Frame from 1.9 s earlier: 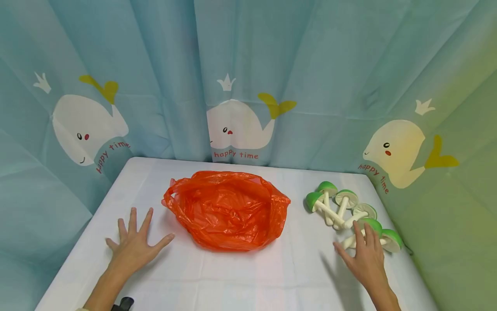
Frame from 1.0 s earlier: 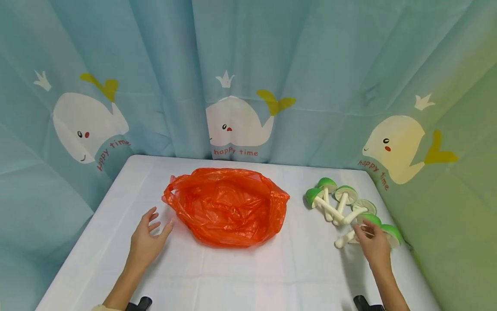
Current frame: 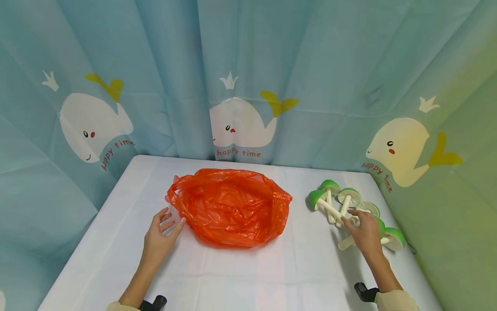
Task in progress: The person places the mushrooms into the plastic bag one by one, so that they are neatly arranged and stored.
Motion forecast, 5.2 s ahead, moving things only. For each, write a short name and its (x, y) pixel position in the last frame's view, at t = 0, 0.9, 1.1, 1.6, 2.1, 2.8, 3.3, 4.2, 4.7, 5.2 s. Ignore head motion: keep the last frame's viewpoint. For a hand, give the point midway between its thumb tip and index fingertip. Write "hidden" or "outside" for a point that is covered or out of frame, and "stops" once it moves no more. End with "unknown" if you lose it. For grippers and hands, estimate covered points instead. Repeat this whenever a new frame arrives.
green-capped toy mushroom: (325, 205) (325, 205) (325, 205) (323, 202) (324, 201) (321, 205) (321, 206) (302, 197) (281, 196) (263, 197)
left hand: (174, 215) (172, 213) (172, 212) (170, 214) (169, 215) (168, 217) (171, 217) (186, 215) stops
right hand: (347, 216) (342, 218) (342, 218) (342, 212) (338, 210) (329, 217) (325, 220) (304, 222) (284, 225) (265, 227)

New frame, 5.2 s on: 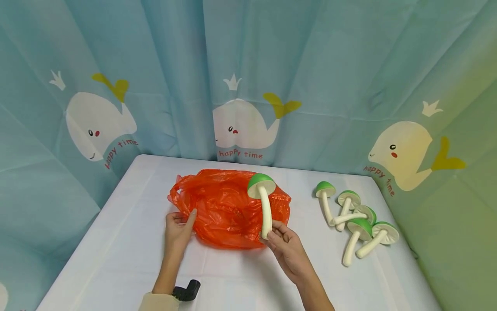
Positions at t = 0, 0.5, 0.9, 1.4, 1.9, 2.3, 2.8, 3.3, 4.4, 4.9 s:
green-capped toy mushroom: (264, 198) (249, 199) (240, 201) (230, 206) (218, 203) (209, 200) (205, 199) (202, 200) (197, 199) (196, 201)
left hand: (187, 213) (190, 215) (191, 218) (191, 220) (192, 220) (191, 222) stops
right hand: (266, 228) (249, 224) (241, 223) (228, 220) (215, 214) (205, 211) (198, 211) (195, 215) (190, 217) (191, 223)

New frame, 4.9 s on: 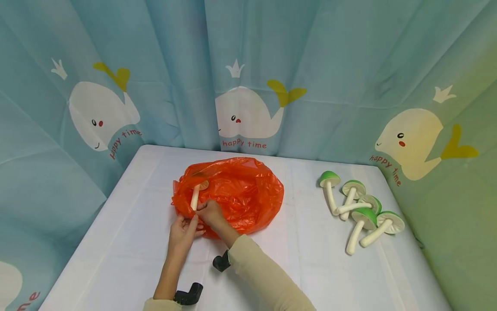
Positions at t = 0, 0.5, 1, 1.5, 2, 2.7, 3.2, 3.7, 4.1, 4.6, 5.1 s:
left hand: (196, 216) (195, 217) (195, 218) (193, 217) (198, 216) (182, 206) stops
right hand: (195, 213) (208, 204) (239, 196) (244, 206) (255, 212) (251, 201) (247, 201) (270, 200) (314, 208) (351, 243) (352, 254)

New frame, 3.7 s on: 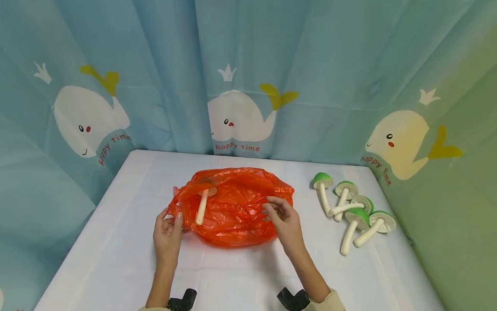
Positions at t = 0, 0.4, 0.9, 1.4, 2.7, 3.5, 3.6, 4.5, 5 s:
green-capped toy mushroom: (353, 226) (353, 226) (353, 226) (353, 227) (356, 228) (340, 208) (334, 205) (246, 195) (239, 202)
left hand: (174, 211) (176, 213) (177, 214) (176, 213) (180, 214) (183, 214) stops
right hand: (266, 203) (309, 210) (346, 244) (347, 254) (357, 245) (333, 235) (327, 233) (251, 229) (240, 228)

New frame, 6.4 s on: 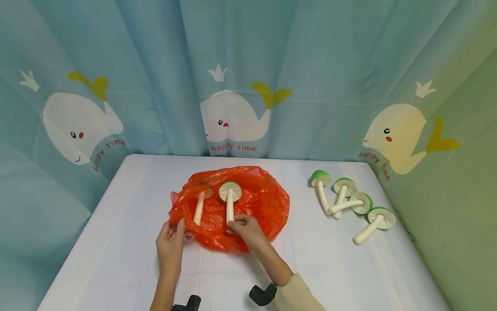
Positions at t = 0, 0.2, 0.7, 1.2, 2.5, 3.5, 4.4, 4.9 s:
right hand: (228, 222) (223, 218) (218, 219) (214, 224) (218, 229) (300, 214) (361, 237) (364, 242)

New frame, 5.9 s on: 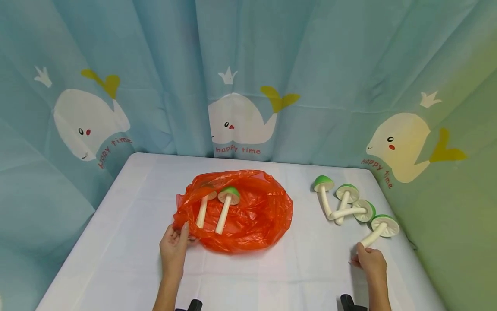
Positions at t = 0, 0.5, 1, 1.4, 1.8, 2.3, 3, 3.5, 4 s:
green-capped toy mushroom: (379, 231) (379, 231) (379, 231) (380, 231) (379, 231) (380, 230) (398, 226) (365, 204) (340, 197)
right hand: (361, 251) (364, 249) (362, 250) (360, 252) (362, 250) (367, 251) (389, 243) (363, 231) (344, 224)

